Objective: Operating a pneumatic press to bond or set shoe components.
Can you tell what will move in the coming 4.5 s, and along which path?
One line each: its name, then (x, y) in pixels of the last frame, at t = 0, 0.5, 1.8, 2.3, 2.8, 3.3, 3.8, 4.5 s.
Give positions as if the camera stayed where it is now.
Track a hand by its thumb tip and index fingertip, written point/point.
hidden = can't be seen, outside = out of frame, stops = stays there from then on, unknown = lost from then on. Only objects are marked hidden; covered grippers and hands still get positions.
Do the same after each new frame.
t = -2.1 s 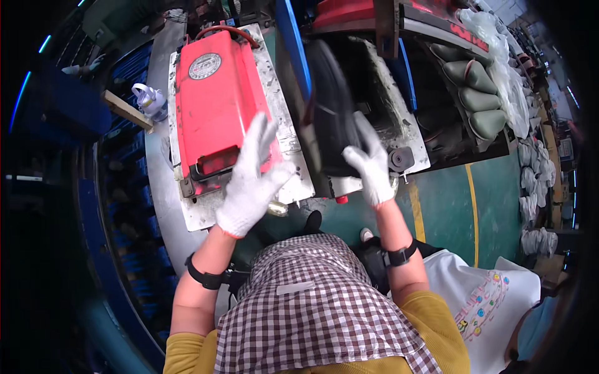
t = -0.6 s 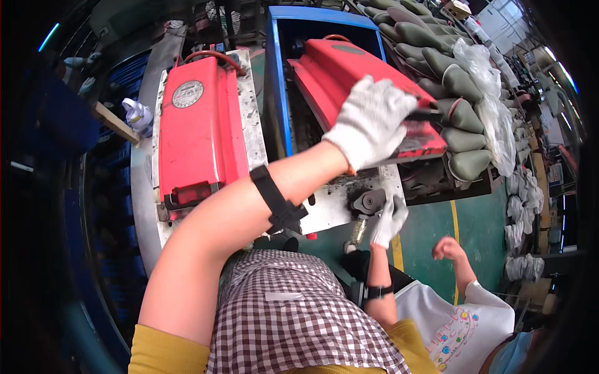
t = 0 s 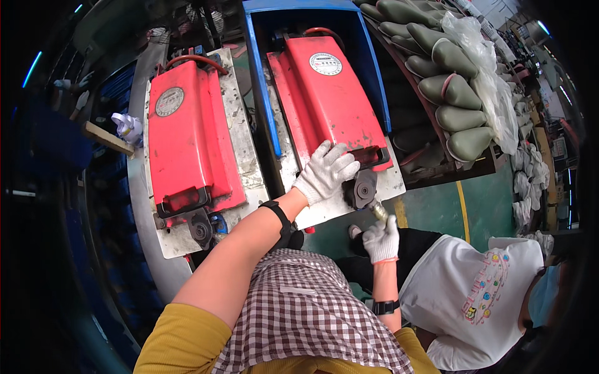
dark cam latch with brass handle: (370, 197) (374, 195) (365, 186) stops
left hand: (344, 172)/(358, 164) (285, 188)/(291, 169) (220, 205)/(209, 201) (219, 205)/(211, 200) (221, 203)/(214, 204) (220, 202)/(217, 201) (221, 203)/(211, 206) (224, 199)/(212, 205)
right hand: (395, 213)/(384, 220) (394, 201)/(402, 192) (380, 173)/(385, 172) (381, 172)/(385, 173) (381, 172)/(384, 173) (380, 174)/(383, 172) (380, 174)/(383, 173) (419, 206)/(416, 202)

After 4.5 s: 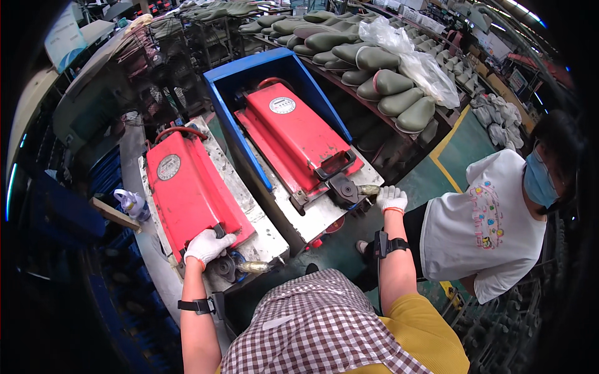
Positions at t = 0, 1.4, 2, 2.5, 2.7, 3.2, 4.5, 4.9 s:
red press lid with metal handle: (190, 194) (190, 194) (190, 194) (190, 194) (190, 194) (190, 194) (184, 197) (159, 193)
grey cam latch with brass handle: (236, 267) (236, 267) (236, 267) (236, 267) (236, 267) (236, 268) (232, 273) (224, 281)
left hand: (237, 235)/(228, 245) (235, 236)/(229, 241) (237, 238)/(232, 243) (236, 239)/(232, 241) (237, 238)/(233, 239) (235, 239)/(228, 244) (229, 235)/(220, 236) (168, 194)/(149, 167)
right hand: (407, 192)/(403, 189) (375, 169)/(376, 169) (368, 176)/(369, 177) (356, 189)/(362, 178) (346, 197)/(351, 186) (249, 269)/(253, 266) (229, 302)/(248, 309) (207, 233)/(212, 212)

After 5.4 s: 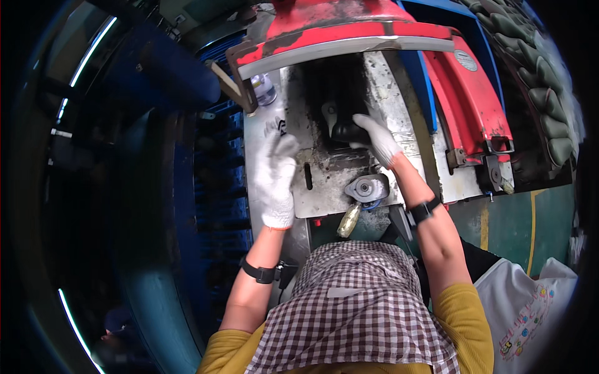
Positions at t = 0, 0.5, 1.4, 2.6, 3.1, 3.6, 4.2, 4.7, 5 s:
red press lid with metal handle: (339, 30) (339, 30) (339, 30) (339, 30) (339, 30) (350, 66) (349, 91) stops
grey cam latch with brass handle: (360, 200) (360, 200) (360, 200) (360, 200) (360, 200) (360, 200) (367, 195) (379, 193) (379, 193)
black shoe on a last: (347, 117) (265, 202) hidden hidden hidden hidden hidden hidden hidden
black shoe on a last: hidden hidden hidden (348, 132) (351, 94) (382, 120) hidden hidden hidden
left hand: (297, 157)/(288, 131) (254, 204)/(261, 198) (204, 252)/(213, 248) (296, 184)/(285, 158) (298, 12)/outside (377, 33)/(357, 38) (383, 161)/(371, 152) (383, 162)/(369, 156) (384, 163)/(366, 159)
right hand: (356, 121)/(361, 104) (356, 175)/(358, 154) (358, 173)/(359, 171) (330, 146)/(343, 116) (335, 122)/(348, 93) (387, 158)/(388, 153) (349, 203)/(335, 207) (439, 187)/(436, 183) (505, 172)/(506, 174)

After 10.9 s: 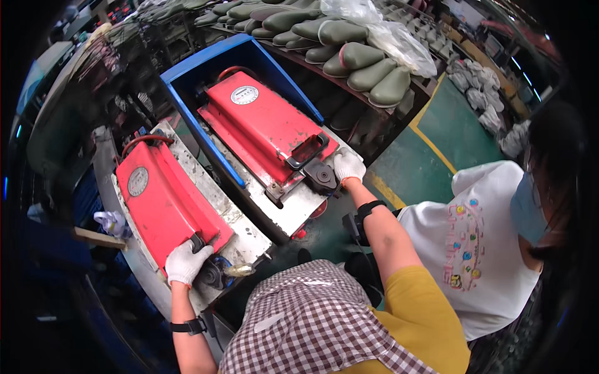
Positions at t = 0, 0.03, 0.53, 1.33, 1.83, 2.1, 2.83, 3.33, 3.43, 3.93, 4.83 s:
red press lid with black handle: (262, 126) (262, 126) (262, 126) (262, 126) (262, 126) (262, 126) (262, 126) (261, 115) (263, 106) (259, 60) (235, 82)
black shoe on a last: hidden hidden hidden hidden hidden hidden hidden hidden hidden (270, 132) (175, 331)
left hand: (212, 251)/(198, 253) (212, 251)/(199, 253) (212, 250)/(198, 254) (212, 252)/(198, 255) (212, 251)/(198, 254) (211, 251)/(198, 254) (293, 188)/(289, 170) (303, 158)/(304, 146) (298, 140)/(301, 127) (242, 101)/(233, 74) (175, 336)/(172, 331)
right hand: (339, 155)/(339, 154) (339, 155)/(339, 154) (337, 152)/(341, 151) (339, 151)/(341, 150) (344, 148)/(347, 152) (342, 148)/(345, 152) (343, 159)/(346, 162) (318, 198)/(314, 188) (297, 190)/(295, 178) (282, 126)/(283, 121) (223, 273)/(209, 264)

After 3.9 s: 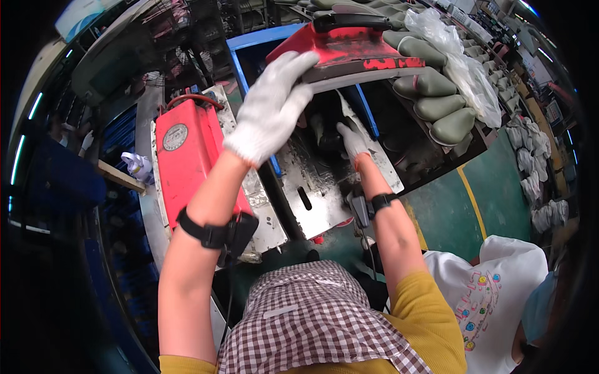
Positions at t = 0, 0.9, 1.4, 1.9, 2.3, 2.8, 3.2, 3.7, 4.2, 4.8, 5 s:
red press lid with black handle: (342, 53) (311, 67) (311, 67) (311, 67) (311, 67) (311, 67) (311, 67) (311, 67) (311, 67) (363, 79) (336, 99)
black shoe on a last: (328, 129) (161, 283) hidden hidden hidden hidden hidden hidden hidden hidden hidden
black shoe on a last: hidden hidden hidden hidden hidden (172, 329) (164, 262) (326, 139) (329, 122) (341, 146) hidden
left hand: (314, 90)/(312, 58) (158, 287)/(158, 282) (133, 268)/(137, 265) (149, 299)/(148, 300) (151, 322)/(152, 323) (161, 332)/(164, 328) (171, 301)/(176, 281) (238, 209)/(211, 163) (303, 48)/(286, 15) (360, 67)/(352, 39) (352, 125)/(361, 97)
right hand: (343, 128)/(345, 122) (230, 251)/(220, 237) (235, 256)/(228, 236) (230, 253)/(226, 234) (236, 250)/(230, 232) (235, 248)/(229, 229) (212, 283)/(200, 246) (322, 165)/(339, 136) (324, 147)/(331, 122) (347, 148)/(359, 135) (384, 194)/(386, 190)

